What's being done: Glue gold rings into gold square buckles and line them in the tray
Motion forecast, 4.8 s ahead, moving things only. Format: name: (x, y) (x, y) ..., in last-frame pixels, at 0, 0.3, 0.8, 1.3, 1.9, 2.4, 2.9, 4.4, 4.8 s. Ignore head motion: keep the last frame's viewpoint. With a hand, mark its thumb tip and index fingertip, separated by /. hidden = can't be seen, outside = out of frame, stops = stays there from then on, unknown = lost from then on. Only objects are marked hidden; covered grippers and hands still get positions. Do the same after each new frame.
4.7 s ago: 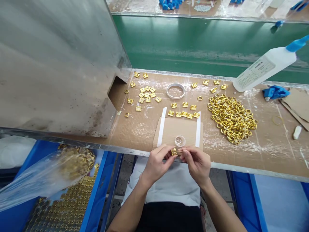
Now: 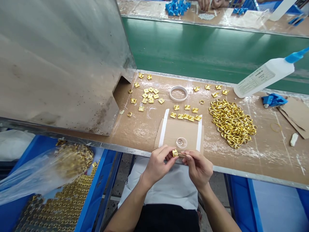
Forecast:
thin glue applicator stick: (182, 154) (182, 154) (181, 154) (181, 155) (185, 143) (186, 143) (183, 153) (188, 144) (188, 144)
left hand: (177, 155)/(178, 153) (177, 155)/(178, 152) (177, 155)/(178, 152) (177, 155)/(178, 152) (176, 155)/(177, 152) (177, 155)/(178, 152) (177, 155)/(178, 153) (175, 155)/(177, 151) (174, 161)/(174, 153)
right hand: (187, 155)/(183, 155) (186, 155)/(183, 155) (186, 156)/(183, 155) (185, 157)/(181, 156) (188, 142)/(185, 146) (191, 142)/(187, 146) (189, 153)/(184, 154) (194, 147)/(190, 147) (190, 149)/(192, 141)

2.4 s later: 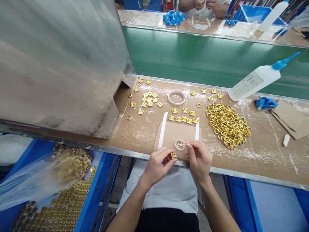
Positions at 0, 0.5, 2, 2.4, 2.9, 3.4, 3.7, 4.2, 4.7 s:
gold square buckle: (174, 155) (174, 155) (173, 155) (171, 159) (163, 188) (77, 228) outside (59, 222) outside
thin glue applicator stick: (184, 144) (182, 155) (186, 145) (186, 146) hidden hidden hidden hidden hidden
left hand: (176, 157)/(177, 154) (176, 157)/(177, 154) (174, 157)/(176, 153) (173, 163)/(173, 155) (169, 198)/(169, 181) outside/(87, 213) outside/(65, 218) outside/(66, 209) outside/(25, 222)
right hand: (189, 144)/(186, 148) (187, 155)/(183, 155) (192, 149)/(188, 149) (188, 150)/(190, 143) (166, 188)/(169, 194) (88, 199)/(101, 192) outside (16, 115)/(22, 106) outside

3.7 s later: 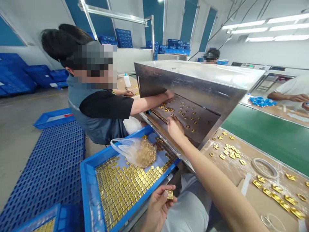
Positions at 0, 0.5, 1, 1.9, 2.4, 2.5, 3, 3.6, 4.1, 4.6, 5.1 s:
gold square buckle: (170, 195) (162, 189) (161, 177) (233, 204) (250, 213) (251, 214) (256, 220) (258, 227) (258, 229) (258, 229) (253, 224)
gold ring: hidden hidden hidden (253, 216) (269, 223) (270, 225) outside outside outside (261, 231) (254, 226)
left hand: (168, 192)/(170, 190) (159, 186)/(161, 183) (160, 179)/(161, 172) (234, 207)/(232, 199) (252, 216)/(248, 209) (253, 216)/(249, 210) (259, 223)/(255, 216) outside/(258, 222) outside/(258, 224) outside/(261, 227) (256, 229)/(251, 219)
right hand: (170, 123)/(167, 120) (164, 119)/(167, 116) (164, 121)/(164, 123) (257, 214)/(249, 211) (274, 226)/(269, 223) outside/(268, 222) outside/(275, 231) outside/(272, 222) outside/(266, 231) outside (254, 227)/(252, 226)

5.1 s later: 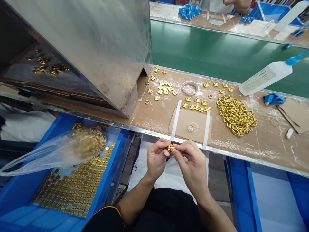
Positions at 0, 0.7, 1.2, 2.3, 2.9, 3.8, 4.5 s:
left hand: (170, 152)/(169, 145) (166, 150)/(167, 151) (165, 147)/(165, 155) (167, 144)/(168, 153) (168, 146)/(170, 155) (176, 144)/(176, 152) (172, 147)/(172, 157)
right hand: (173, 148)/(170, 150) (171, 148)/(166, 148) (172, 152)/(165, 148) (170, 150)/(170, 153) (172, 153)/(170, 152) (178, 151)/(176, 153) (176, 153)/(175, 152)

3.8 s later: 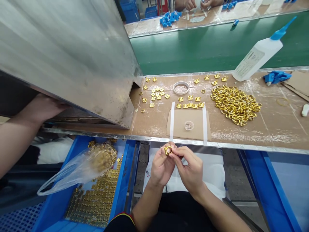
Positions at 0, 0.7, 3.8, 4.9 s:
gold square buckle: (166, 150) (164, 154) (176, 158) (174, 152)
gold ring: (168, 150) (167, 153) (181, 158) (178, 152)
left hand: (167, 146)/(171, 154) (164, 149)/(168, 158) (174, 156)/(180, 160) (174, 145)/(179, 153)
right hand: (172, 152)/(170, 154) (170, 154)/(169, 154) (182, 171)/(179, 156) (176, 154)/(178, 153)

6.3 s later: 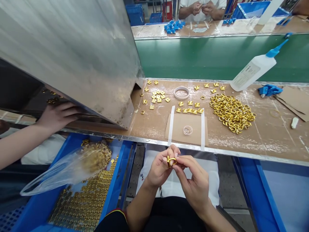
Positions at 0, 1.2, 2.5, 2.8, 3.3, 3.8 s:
gold square buckle: (168, 161) (165, 164) (169, 161) (171, 162) (181, 171) (220, 151)
gold ring: (172, 161) (169, 165) (173, 160) (175, 163) (183, 177) (224, 153)
left hand: (168, 158)/(172, 167) (165, 159)/(168, 170) (167, 162)/(170, 164) (172, 169)/(172, 162) (156, 152)/(158, 151) (155, 146)/(154, 147)
right hand: (176, 164)/(173, 161) (173, 168)/(171, 169) (170, 166)/(175, 154) (172, 168)/(177, 154) (188, 180)/(184, 177) (221, 156)/(225, 145)

